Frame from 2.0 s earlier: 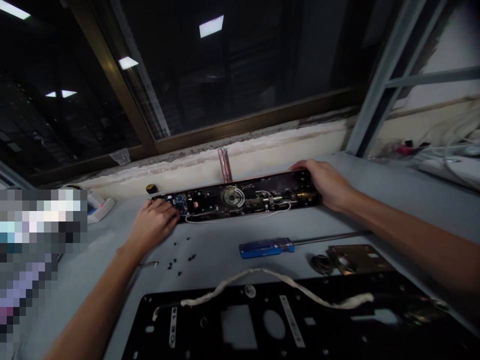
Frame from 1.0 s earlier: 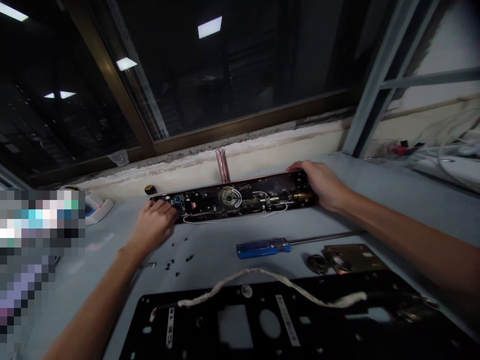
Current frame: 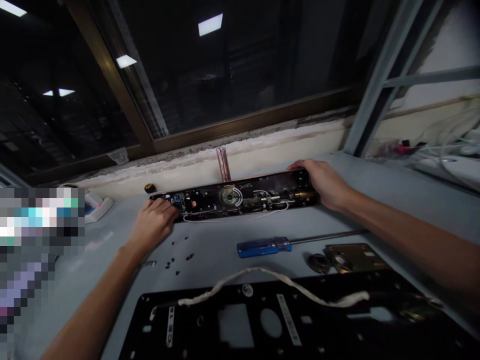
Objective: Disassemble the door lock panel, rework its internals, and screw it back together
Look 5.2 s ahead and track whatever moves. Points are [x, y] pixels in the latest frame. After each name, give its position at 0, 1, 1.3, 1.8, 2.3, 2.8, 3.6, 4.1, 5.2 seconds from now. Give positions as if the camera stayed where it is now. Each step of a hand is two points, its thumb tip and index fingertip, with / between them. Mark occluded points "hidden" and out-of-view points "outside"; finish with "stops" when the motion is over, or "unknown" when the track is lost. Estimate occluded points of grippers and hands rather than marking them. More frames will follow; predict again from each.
short thin cable with white connectors: [145, 262] [144, 263] [144, 263] [140, 263] [133, 264] stops
left hand: [176, 214]/[174, 218] [174, 216]/[177, 219] [176, 214]/[176, 217] [176, 215]/[174, 216] [165, 204]/[163, 191] [175, 217]/[170, 195] [177, 220]/[173, 195] [176, 219]/[173, 195] [153, 221]/[148, 223]
right hand: [296, 165]/[289, 171] [296, 165]/[289, 171] [296, 165]/[288, 171] [295, 166]/[288, 172] [294, 166]/[287, 171] [253, 174]/[249, 175] [184, 220]/[186, 221] [185, 224]/[185, 221] [263, 168]/[260, 166]

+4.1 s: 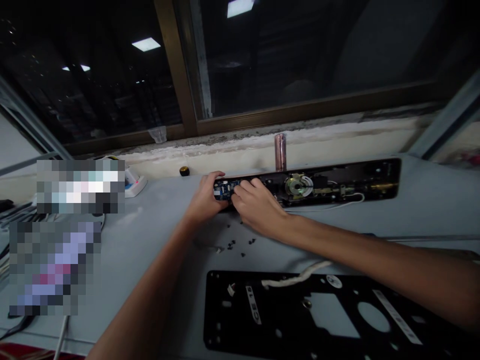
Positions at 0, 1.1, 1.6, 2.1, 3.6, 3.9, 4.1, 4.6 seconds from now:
short thin cable with white connectors: [195, 240] [195, 240] [202, 230] [219, 223] [235, 210] [236, 209] [236, 210] hidden
left hand: [226, 201]/[225, 176] [211, 198]/[204, 200] [213, 220]/[216, 230] [237, 203]/[234, 209] [230, 187]/[227, 187] [229, 186]/[226, 187] [230, 186]/[226, 188] [231, 188]/[227, 193]
right hand: [238, 206]/[236, 203] [351, 153]/[345, 151] unknown

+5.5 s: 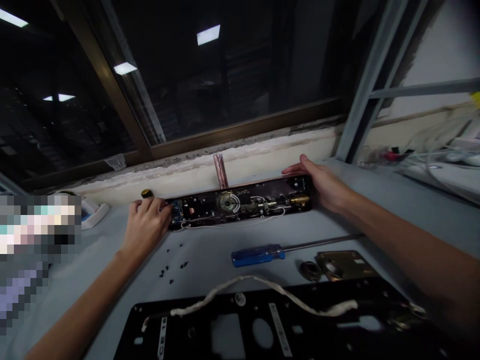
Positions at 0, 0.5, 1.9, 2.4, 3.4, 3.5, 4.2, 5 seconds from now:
left hand: [170, 212]/[170, 210] [172, 209]/[172, 207] [171, 209]/[171, 208] [172, 208]/[173, 208] [171, 207]/[173, 206] [171, 207]/[171, 206] [169, 205]/[167, 197] [170, 206]/[166, 210]
right hand: [297, 157]/[284, 174] [291, 157]/[278, 177] [290, 158]/[279, 177] stops

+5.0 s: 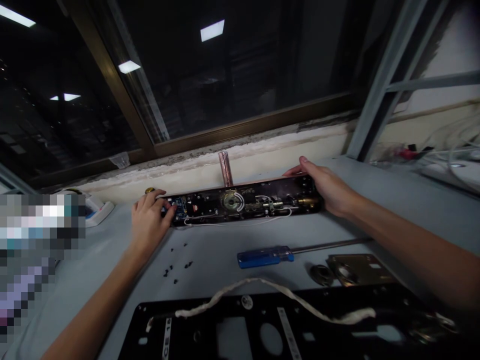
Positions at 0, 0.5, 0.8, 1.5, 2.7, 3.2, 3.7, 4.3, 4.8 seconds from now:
left hand: [173, 205]/[170, 209] [167, 204]/[169, 202] [170, 206]/[174, 205] [170, 207]/[174, 208] [172, 210]/[177, 210] [170, 212]/[176, 213] [169, 213]/[177, 214] [163, 213]/[176, 214] [168, 210]/[178, 210]

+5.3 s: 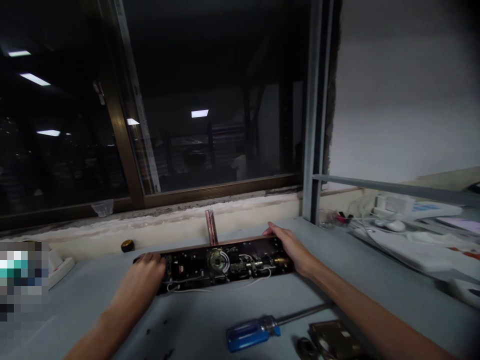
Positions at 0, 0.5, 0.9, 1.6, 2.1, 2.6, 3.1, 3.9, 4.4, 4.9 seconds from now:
left hand: [151, 271]/[162, 271] [151, 270]/[161, 273] [154, 271]/[162, 271] [152, 266]/[161, 266] [147, 279]/[158, 282] unknown

